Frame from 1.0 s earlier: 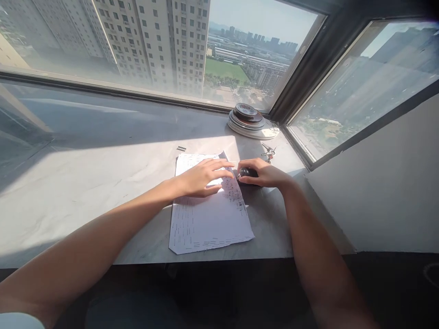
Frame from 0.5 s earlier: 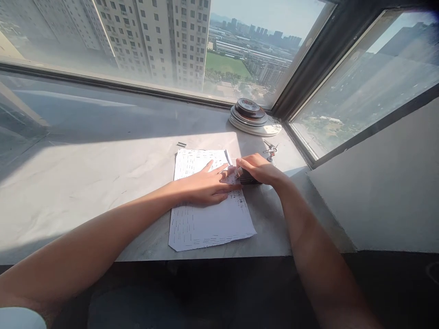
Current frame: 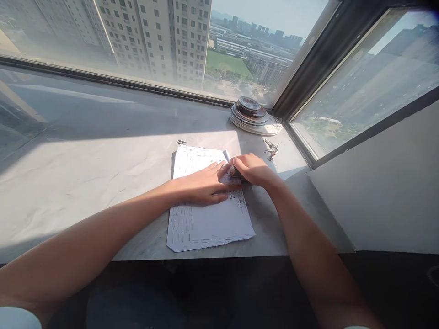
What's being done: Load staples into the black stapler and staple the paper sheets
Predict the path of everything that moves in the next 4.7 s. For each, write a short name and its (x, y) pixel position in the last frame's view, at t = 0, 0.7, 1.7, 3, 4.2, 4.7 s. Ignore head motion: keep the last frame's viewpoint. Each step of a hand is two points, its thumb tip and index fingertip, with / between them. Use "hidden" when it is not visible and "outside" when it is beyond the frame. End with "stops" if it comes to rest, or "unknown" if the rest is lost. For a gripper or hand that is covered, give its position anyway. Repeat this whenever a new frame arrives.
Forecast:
black stapler: (241, 176) (241, 175) (250, 170) (218, 165) (219, 149) (227, 155)
white paper sheets: (209, 205) (208, 205) (208, 205) (217, 202) stops
silver staple strips: hidden hidden hidden hidden (202, 140) (182, 131)
left hand: (228, 196)/(243, 188) (226, 197)/(244, 190) (226, 193)/(237, 185) (191, 138)/(201, 148) (194, 126)/(205, 140) (191, 127)/(190, 128)
right hand: (233, 161)/(239, 173) (236, 161)/(242, 174) (244, 154)/(248, 168) (233, 173)/(217, 159) (227, 154)/(209, 153) (225, 161)/(224, 151)

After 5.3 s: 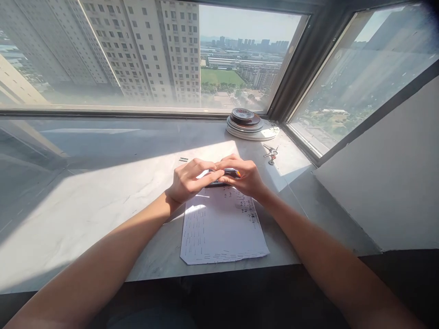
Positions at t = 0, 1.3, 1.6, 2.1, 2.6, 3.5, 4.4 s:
silver staple strips: (184, 160) hidden hidden (198, 172) (198, 172) hidden hidden
left hand: (215, 174)/(224, 175) (205, 163)/(210, 165) (206, 168)/(211, 167) (208, 176)/(211, 175) (210, 177)/(212, 174) (209, 176)/(211, 173) (211, 185)/(212, 178)
right hand: (217, 181)/(215, 172) (220, 183)/(217, 173) (224, 175)/(223, 169) (224, 174)/(223, 168) (225, 174)/(222, 169) (224, 175)/(222, 168) (219, 181)/(216, 176)

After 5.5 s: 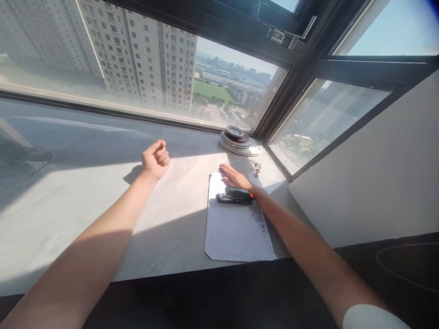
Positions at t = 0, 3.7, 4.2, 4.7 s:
left hand: (162, 141)/(162, 147) (175, 150)/(174, 158) stops

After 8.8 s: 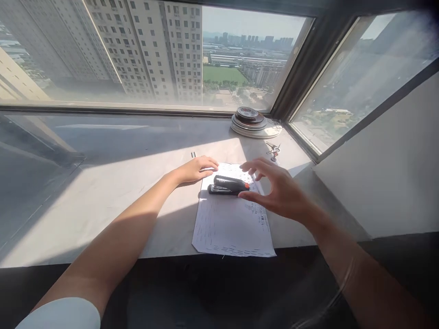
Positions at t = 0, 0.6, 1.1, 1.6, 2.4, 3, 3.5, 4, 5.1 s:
black stapler: (229, 186) (272, 163) (267, 172) (259, 175) (251, 179) (260, 173) (237, 157) (226, 170) (229, 173)
white paper sheets: (232, 212) (235, 198) (227, 194) (220, 200) (220, 201) (220, 201) (234, 197) (250, 186) (239, 192)
left hand: (213, 173)/(220, 173) (208, 167)/(217, 167) (225, 186)/(235, 181) (235, 195)/(252, 188) (237, 195)/(251, 188) (236, 196)/(244, 188) (234, 191)/(238, 194) (206, 152)/(210, 154) (208, 149)/(216, 158)
right hand: (236, 193)/(237, 170) (269, 161)/(267, 158) (261, 176)/(258, 171) (252, 178)/(252, 175) (246, 168)/(250, 177) (263, 179)/(260, 173) (239, 151)/(243, 162) (228, 174)/(234, 170) (246, 174)/(233, 170)

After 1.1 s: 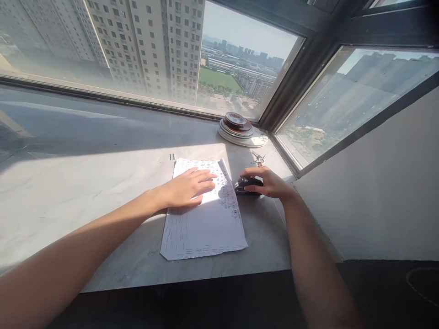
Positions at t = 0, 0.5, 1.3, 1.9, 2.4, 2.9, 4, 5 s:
black stapler: (250, 185) (241, 187) (233, 189) (243, 184) (220, 165) (207, 178) (210, 181) (213, 166)
white paper sheets: (203, 208) (194, 215) (194, 215) (195, 215) (211, 212) (227, 205) (212, 212) (212, 212)
left hand: (203, 196)/(215, 191) (214, 207)/(232, 201) (215, 208)/(231, 201) (214, 209)/(224, 200) (212, 203)/(217, 206) (185, 157)/(189, 159) (188, 153)/(196, 164) (201, 158)/(205, 160)
right hand: (243, 188)/(241, 182) (233, 191)/(234, 187) (229, 178)/(232, 188) (245, 192)/(242, 184) (222, 160)/(225, 171) (208, 183)/(215, 179) (227, 185)/(214, 179) (219, 170)/(210, 172)

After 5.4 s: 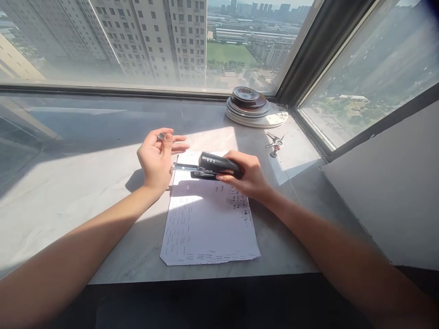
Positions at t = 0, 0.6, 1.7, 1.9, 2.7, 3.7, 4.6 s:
black stapler: (217, 167) (213, 180) (215, 180) (215, 180) (217, 176) (225, 164) (222, 170)
silver staple strips: (161, 137) (203, 155) (241, 145) stops
silver staple strips: (173, 147) (173, 147) hidden hidden (190, 148) (201, 165) hidden
left hand: (174, 131)/(176, 133) (203, 159)/(201, 154) (176, 155)/(184, 152) (178, 150)/(181, 151) (194, 149)/(192, 145) (204, 169)/(204, 165) (204, 169)/(203, 163)
right hand: (218, 172)/(222, 168) (218, 174)/(202, 164) (247, 146)/(244, 146) (247, 146)/(245, 146) (215, 181)/(214, 171) (223, 170)/(223, 163) (218, 178)/(217, 167)

